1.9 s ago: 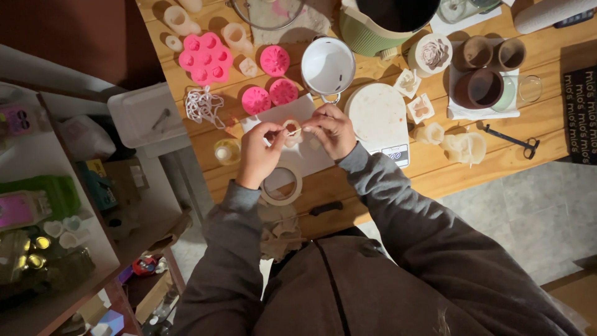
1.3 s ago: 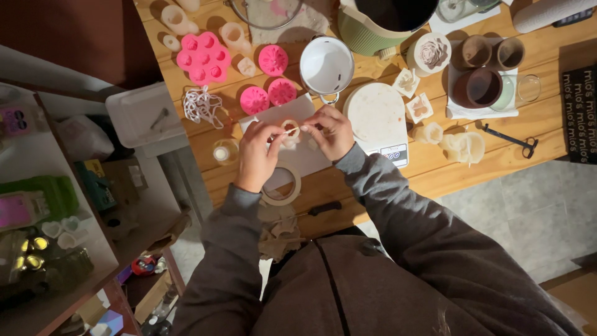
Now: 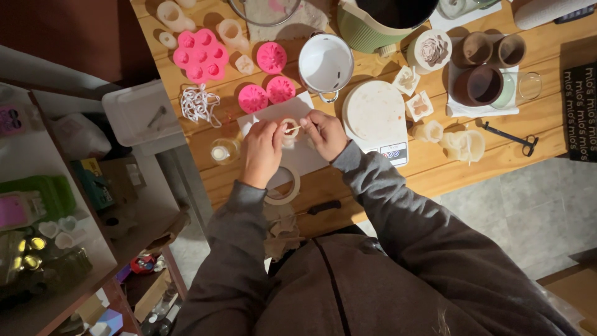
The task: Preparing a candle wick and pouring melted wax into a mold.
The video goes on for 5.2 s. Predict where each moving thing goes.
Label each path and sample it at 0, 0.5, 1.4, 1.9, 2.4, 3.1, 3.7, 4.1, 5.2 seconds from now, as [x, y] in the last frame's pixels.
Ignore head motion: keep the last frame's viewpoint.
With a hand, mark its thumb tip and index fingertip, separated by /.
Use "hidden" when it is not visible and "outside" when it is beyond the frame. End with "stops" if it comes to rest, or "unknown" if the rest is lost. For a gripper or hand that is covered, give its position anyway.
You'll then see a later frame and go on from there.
piece of masking tape: hidden hidden hidden hidden hidden [311, 123] [294, 122] [292, 134] [292, 130]
left hand: [287, 127]/[277, 136] [289, 125]/[284, 125] [288, 128]/[282, 128] [287, 127]/[276, 126] [287, 125]/[274, 128] [286, 125]/[273, 127] [284, 128]/[276, 129] [288, 136]/[279, 135] [290, 136]/[276, 135]
right hand: [301, 121]/[305, 131] [305, 118]/[304, 132] [304, 116]/[305, 133] [304, 113]/[306, 132] [310, 121]/[313, 129] [302, 128]/[310, 121] [290, 131]/[297, 122] [295, 125]/[296, 122] [286, 119]/[294, 109]

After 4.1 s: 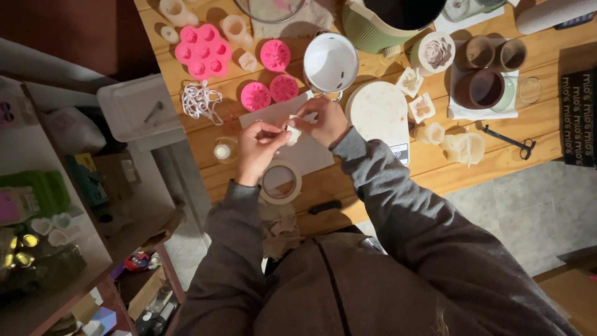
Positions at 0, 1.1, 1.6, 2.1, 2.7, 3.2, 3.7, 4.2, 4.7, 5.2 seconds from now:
left hand: [288, 134]/[279, 133] [290, 134]/[276, 132] [288, 137]/[274, 134] [299, 148]/[283, 144] [287, 148]/[282, 144] [287, 154]/[282, 148] [285, 181]/[280, 180] [267, 217]/[264, 214] [268, 225]/[265, 228] [271, 187]/[259, 163]
right hand: [295, 123]/[297, 120] [286, 117]/[294, 107] [291, 114]/[298, 106] [298, 130]/[295, 126] [297, 139]/[293, 128] [307, 134]/[304, 126] [331, 138]/[325, 129] [328, 178]/[323, 170] [310, 206]/[307, 199] [323, 164]/[325, 138]

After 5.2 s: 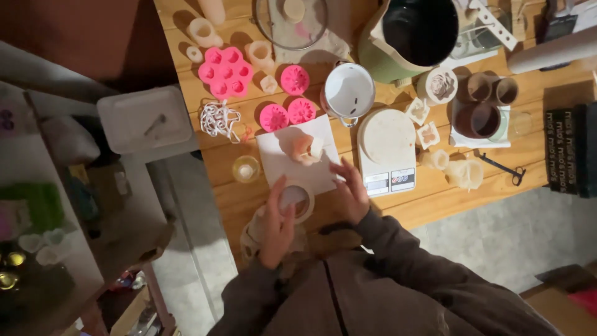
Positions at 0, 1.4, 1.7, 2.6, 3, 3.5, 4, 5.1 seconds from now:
masking tape roll: [293, 202] [293, 202] [293, 202] [293, 202] [293, 202] [293, 202] [291, 182] [311, 201]
left hand: [293, 202]/[281, 179] [308, 176]/[289, 144] [312, 162]/[297, 139] [314, 164]/[296, 140] [297, 209]/[286, 193] [267, 243]/[273, 244] [294, 205]/[294, 192] [252, 198]/[229, 182]
right hand: [338, 183]/[342, 159] [318, 165]/[328, 133] [313, 162]/[317, 133] [314, 163]/[322, 132] [346, 194]/[343, 181] [351, 260]/[356, 260] [378, 250]/[379, 250] [325, 202]/[323, 197]

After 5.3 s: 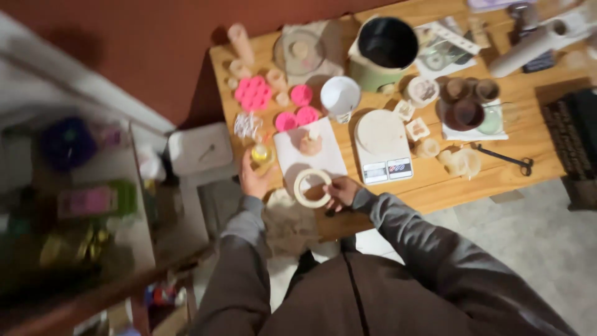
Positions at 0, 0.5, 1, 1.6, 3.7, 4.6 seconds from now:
masking tape roll: [313, 188] [306, 187] hidden hidden [302, 174] [302, 174]
small bottle of yellow liquid: [261, 156] [261, 164] [286, 181] [267, 179] hidden hidden
left hand: [278, 167]/[251, 149] [284, 172]/[262, 151] [310, 197]/[304, 166] [293, 195]/[275, 159] [130, 266]/[140, 260] [220, 218]/[227, 216]
right hand: [326, 185]/[327, 191] [313, 191]/[331, 192] [292, 173]/[288, 167] [271, 181]/[267, 155] [35, 295]/[18, 288] [352, 250]/[351, 245]

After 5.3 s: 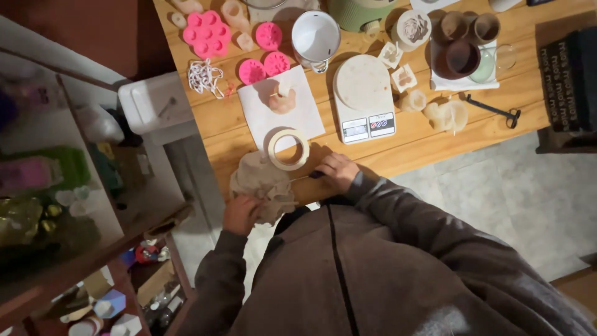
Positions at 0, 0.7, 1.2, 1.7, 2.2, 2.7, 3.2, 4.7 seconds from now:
black probe thermometer: [320, 172] [336, 153] [336, 155] [342, 156] [342, 156] [342, 156] [342, 156] [331, 154]
flat wooden craft stick: [271, 202] [278, 186] [254, 132] [265, 128] stops
elephant-shaped translucent silicone mold: [447, 116] [447, 116] [447, 116] [447, 116] [447, 116] [447, 116] [461, 110] [390, 154]
left hand: [260, 208]/[260, 203] [258, 203]/[257, 196] [249, 154]/[243, 154] [240, 153]/[235, 156] [277, 265]/[281, 263] [289, 275]/[290, 274] [297, 241]/[292, 240] [341, 169]/[327, 173]
right hand: [318, 172]/[316, 166] [327, 160]/[336, 149] [330, 165]/[340, 154] [342, 165]/[349, 162] [351, 173]/[355, 172] [393, 164]/[395, 163] [436, 130]/[446, 124] [409, 176]/[414, 171]

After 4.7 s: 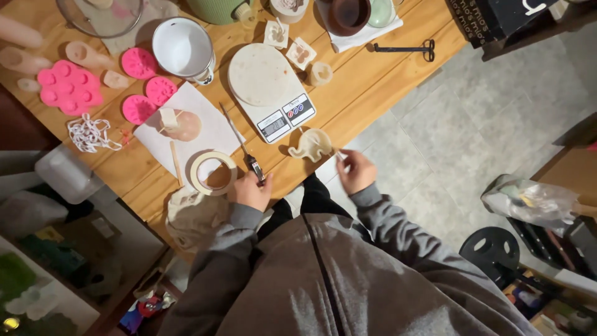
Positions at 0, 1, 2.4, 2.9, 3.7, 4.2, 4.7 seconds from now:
elephant-shaped translucent silicone mold: [312, 145] [309, 153] [297, 158] stops
left hand: [273, 176]/[262, 185] [290, 163]/[280, 151] [279, 166]/[274, 161] [277, 165]/[271, 160] [256, 216]/[252, 229] [276, 211]/[275, 200] [292, 202]/[285, 175]
right hand: [338, 159]/[341, 152] [330, 149]/[333, 146] [308, 159]/[313, 154] [308, 158]/[312, 153] [315, 189]/[313, 169] [314, 195]/[312, 176] [316, 196]/[311, 177]

